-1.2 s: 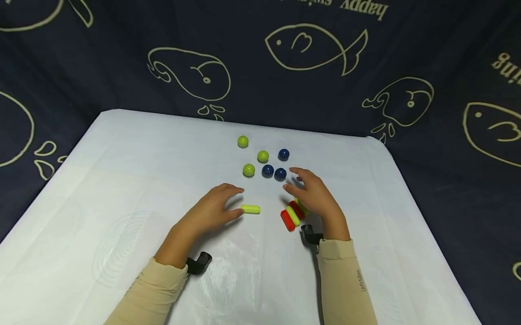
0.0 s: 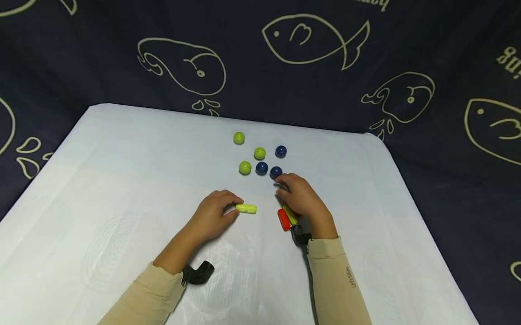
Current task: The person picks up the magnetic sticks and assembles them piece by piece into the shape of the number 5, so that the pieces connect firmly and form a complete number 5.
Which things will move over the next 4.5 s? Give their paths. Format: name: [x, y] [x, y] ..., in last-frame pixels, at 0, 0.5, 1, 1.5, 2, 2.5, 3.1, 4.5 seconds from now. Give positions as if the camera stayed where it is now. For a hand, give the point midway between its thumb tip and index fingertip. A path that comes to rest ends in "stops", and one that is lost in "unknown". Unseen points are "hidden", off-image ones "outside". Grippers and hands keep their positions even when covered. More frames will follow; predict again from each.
yellow magnetic stick: [246, 209] [246, 208] [245, 208] [244, 208] [243, 209] [243, 208] [243, 208] [235, 194]
dark blue magnetic ball: [276, 172] [276, 172] [276, 171] [274, 175] [275, 181] [279, 187] [280, 186] [274, 195]
left hand: [240, 209] [240, 209] [239, 208] [240, 209] [239, 209] [240, 208] [240, 209] [234, 195]
right hand: [275, 188] [275, 188] [276, 179] [271, 182] [274, 183] [274, 186] [276, 186] [271, 197]

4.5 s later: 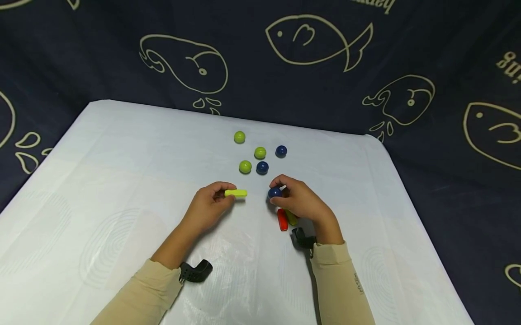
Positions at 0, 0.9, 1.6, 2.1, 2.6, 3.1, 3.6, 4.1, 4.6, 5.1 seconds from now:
yellow magnetic stick: [236, 193] [241, 198] [244, 200] [250, 199] [254, 195] [257, 194] stops
dark blue magnetic ball: [275, 194] [264, 201] [263, 202] [269, 200] [273, 198] [275, 196] stops
lime green magnetic ball: [245, 167] [245, 167] [245, 167] [245, 167] [245, 167] [245, 167] [245, 167] [245, 170] [241, 172] [227, 183]
left hand: [235, 194] [240, 199] [243, 202] [240, 201] [236, 197] [232, 178] [248, 165] [248, 172] [243, 170] [231, 182]
right hand: [271, 197] [259, 203] [257, 207] [263, 203] [266, 200] [270, 199] stops

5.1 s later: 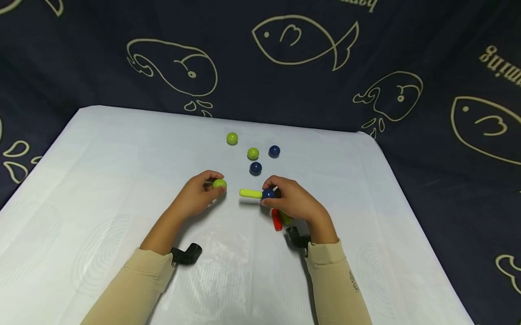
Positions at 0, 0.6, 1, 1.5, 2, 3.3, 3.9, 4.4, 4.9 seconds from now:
yellow magnetic stick: [251, 193] [250, 194] [247, 196] stops
lime green magnetic ball: [220, 185] [216, 190] [219, 192] [222, 194] [224, 197] stops
left hand: [224, 184] [218, 189] [221, 191] [225, 195] stops

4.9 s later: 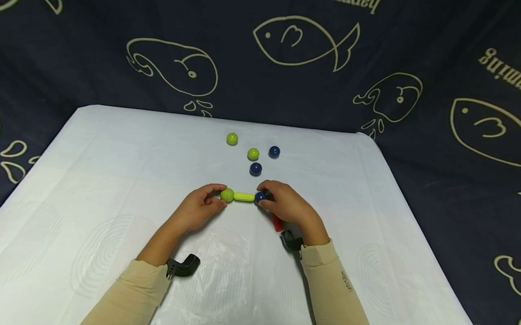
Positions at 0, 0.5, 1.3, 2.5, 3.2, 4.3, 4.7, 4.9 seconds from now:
red magnetic stick: [277, 223] [277, 223] [277, 223] [275, 224] [266, 224] [255, 221] [251, 218] [249, 216]
right hand: [259, 198] [268, 197] [276, 209] [266, 216] [262, 222] [252, 220] [249, 215] [247, 213]

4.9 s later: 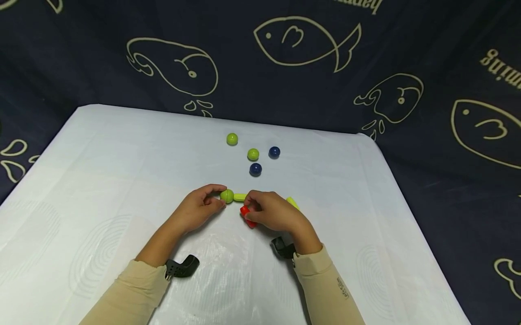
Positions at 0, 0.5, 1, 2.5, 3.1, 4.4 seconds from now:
red magnetic stick: [248, 217] [240, 215] [231, 216] stops
right hand: [247, 214] [240, 211] [233, 211] [232, 215] [251, 192] [253, 178]

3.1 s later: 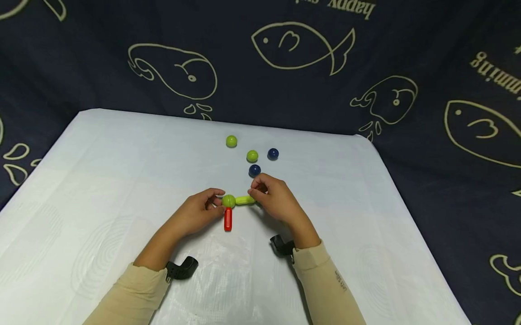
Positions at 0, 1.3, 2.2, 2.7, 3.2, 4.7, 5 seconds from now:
dark blue magnetic ball: [255, 171] [253, 171] [254, 175] [256, 180] [262, 183] [264, 178] [264, 175]
right hand: [250, 192] [252, 179] [247, 175] [254, 177] [258, 179] [262, 174] [262, 172]

